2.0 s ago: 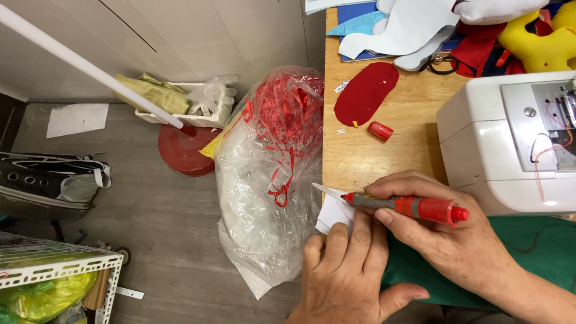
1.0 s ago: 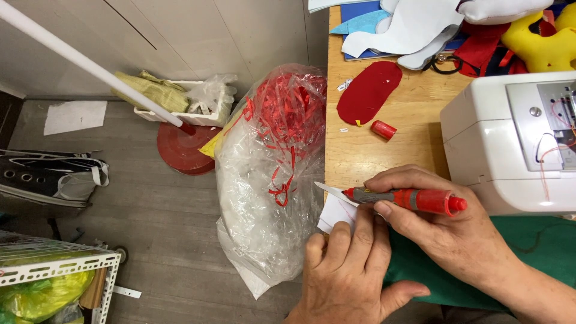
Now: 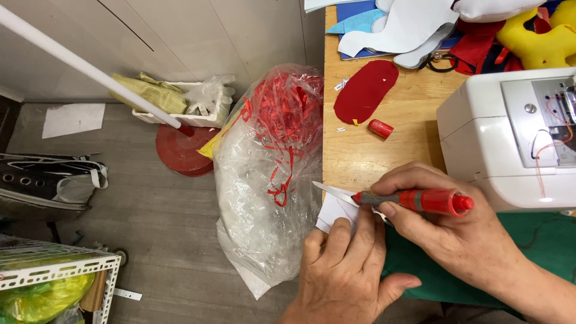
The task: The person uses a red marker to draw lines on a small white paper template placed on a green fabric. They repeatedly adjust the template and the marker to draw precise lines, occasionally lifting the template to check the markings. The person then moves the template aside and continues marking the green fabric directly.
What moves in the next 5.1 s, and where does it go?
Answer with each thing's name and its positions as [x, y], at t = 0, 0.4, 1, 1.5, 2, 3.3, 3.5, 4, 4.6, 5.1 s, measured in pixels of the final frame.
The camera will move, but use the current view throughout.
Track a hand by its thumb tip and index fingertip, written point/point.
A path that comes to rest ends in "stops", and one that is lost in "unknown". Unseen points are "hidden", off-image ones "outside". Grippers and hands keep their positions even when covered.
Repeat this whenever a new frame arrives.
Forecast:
red marker pen: [411, 200] [420, 206] [433, 216] [465, 257] [481, 270] [485, 265] [470, 259] [408, 193] [399, 200] [401, 201]
thin flat metal tool: [348, 199] [352, 199] [353, 199] [362, 209] [382, 222] [364, 141] stops
left hand: [418, 279]/[378, 214] [416, 279]/[380, 217] [417, 277]/[377, 215] [402, 250]/[383, 219] [388, 218]/[387, 214] [376, 154]/[367, 160] [414, 283]/[387, 240] [428, 295]/[373, 233] [428, 296]/[370, 229] [427, 300]/[371, 232]
right hand: [383, 206]/[373, 198] [394, 210]/[388, 204] [402, 218]/[397, 211] [450, 295]/[438, 270] [479, 305]/[455, 286] [469, 289]/[462, 270] [453, 285]/[436, 242] [375, 206]/[380, 188] [369, 213]/[371, 197] [371, 214]/[374, 197]

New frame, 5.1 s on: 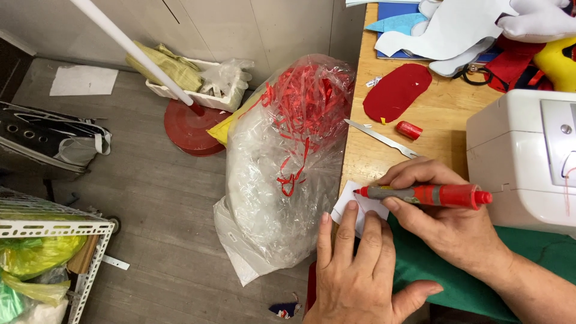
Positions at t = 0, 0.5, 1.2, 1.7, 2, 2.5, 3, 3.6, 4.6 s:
red marker pen: [421, 194] [427, 192] [415, 194] [422, 195] [417, 194] [492, 286] outside outside outside
white paper template with red line: [360, 205] [360, 205] [360, 205] [360, 205] [360, 205] [360, 205] [360, 205] [360, 205] [377, 211]
left hand: [440, 288]/[386, 222] [439, 288]/[385, 223] [439, 288]/[385, 223] [440, 288]/[386, 223] [444, 290]/[386, 222] [439, 278]/[396, 227] [358, 258]/[353, 246] [331, 210]/[329, 206] [394, 252]/[399, 246]
right hand: [389, 204]/[394, 188] [394, 199]/[403, 184] [386, 204]/[389, 187] [389, 202]/[393, 189] [385, 204]/[389, 188] outside/[471, 299] outside outside outside

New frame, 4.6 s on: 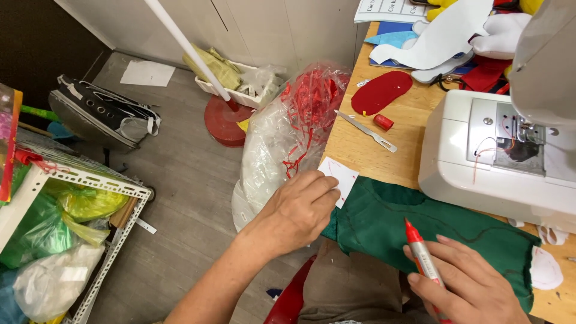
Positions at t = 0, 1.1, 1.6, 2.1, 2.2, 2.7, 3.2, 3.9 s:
red marker pen: [427, 269] [401, 249] [399, 238] [407, 212] [402, 206] [389, 224] [404, 207] [378, 163]
left hand: [332, 197]/[336, 193] [327, 188]/[331, 191] [325, 186]/[330, 189] [322, 189]/[328, 190] [321, 187]/[329, 189] [323, 185]/[327, 183] [320, 187]/[325, 191] [324, 192]/[327, 193]
right hand: [420, 293]/[414, 278] [394, 276]/[380, 250] [382, 245]/[378, 236] [391, 219]/[384, 194] [385, 211]/[379, 189] [378, 229]/[361, 205] [382, 215]/[378, 188] [350, 165]/[355, 155]

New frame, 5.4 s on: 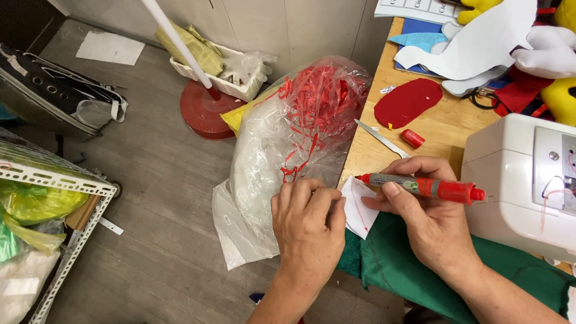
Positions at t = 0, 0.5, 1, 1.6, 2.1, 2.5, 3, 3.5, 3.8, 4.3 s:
red marker pen: [419, 186] [419, 185] [410, 189] [408, 189] [407, 190] [414, 184] [417, 184] [412, 185] [409, 187] [415, 188]
left hand: [341, 198]/[339, 198] [344, 201]/[347, 214] [350, 205]/[354, 195] [351, 205]/[354, 196] [351, 205]/[354, 195] [348, 206]/[354, 196] [347, 191]/[349, 181] [341, 200]/[353, 193] [348, 197]/[351, 199] [346, 199]/[353, 182]
right hand: [390, 189]/[400, 173] [389, 188]/[401, 171] [380, 193]/[391, 179] [379, 193]/[387, 179] [378, 193]/[387, 181] [385, 187]/[393, 173] [389, 188]/[396, 172] [384, 189]/[391, 176] [380, 189]/[388, 178] [386, 190]/[392, 177]

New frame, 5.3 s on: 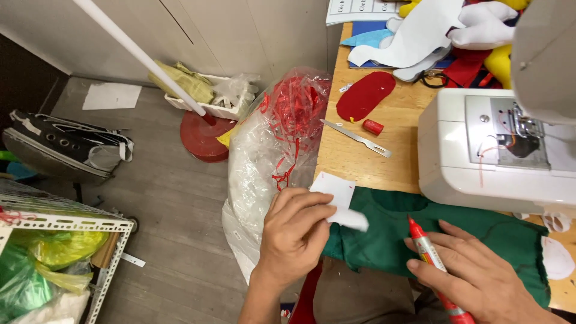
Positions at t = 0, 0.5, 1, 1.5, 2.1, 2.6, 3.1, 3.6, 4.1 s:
red marker pen: [437, 272] [443, 274] [432, 267] [418, 265] [387, 262] [371, 260] stops
thin flat metal tool: [356, 138] [356, 138] [356, 138] [339, 126] [326, 203] [329, 201] [331, 202] [332, 202] [329, 195]
white paper template with red line: [346, 218] [377, 135] [401, 123] stops
left hand: [322, 212]/[334, 210] [375, 114]/[374, 118] [335, 98]/[315, 105] [305, 110]/[300, 113] [307, 166]/[300, 170] [312, 164]/[305, 167] [316, 165]/[305, 167] [318, 165]/[308, 165] [333, 226]/[336, 205]
right hand: [438, 322]/[408, 265] [435, 317]/[416, 269] [429, 318]/[405, 264] [412, 319]/[392, 263] [384, 307]/[366, 257] [367, 298]/[356, 257] stops

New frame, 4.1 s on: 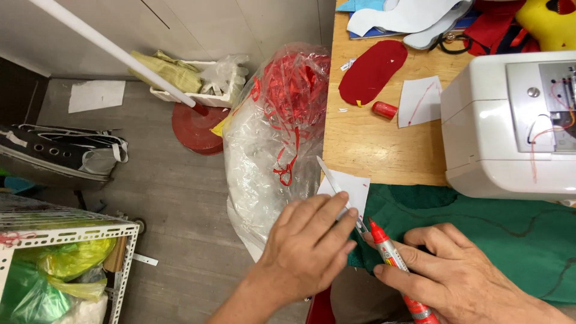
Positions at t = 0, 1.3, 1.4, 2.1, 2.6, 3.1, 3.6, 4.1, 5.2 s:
red marker pen: [400, 272] [389, 213] [386, 211] [377, 203] [385, 208] [382, 203] [402, 230] [414, 242] [458, 261]
left hand: [352, 241]/[354, 215] [361, 250]/[344, 228] [362, 252]/[343, 228] [364, 251]/[345, 225] [366, 251]/[346, 226] [367, 251]/[347, 223] [367, 253]/[343, 223] [368, 255]/[342, 230] [327, 164]/[313, 176]
right hand: outside/[381, 270] [362, 216]/[362, 199] [359, 215]/[359, 198] [352, 212]/[348, 188] [358, 213]/[357, 195] [358, 211]/[355, 189] [373, 234]/[373, 219] [383, 245]/[380, 232] [445, 278]/[432, 252]

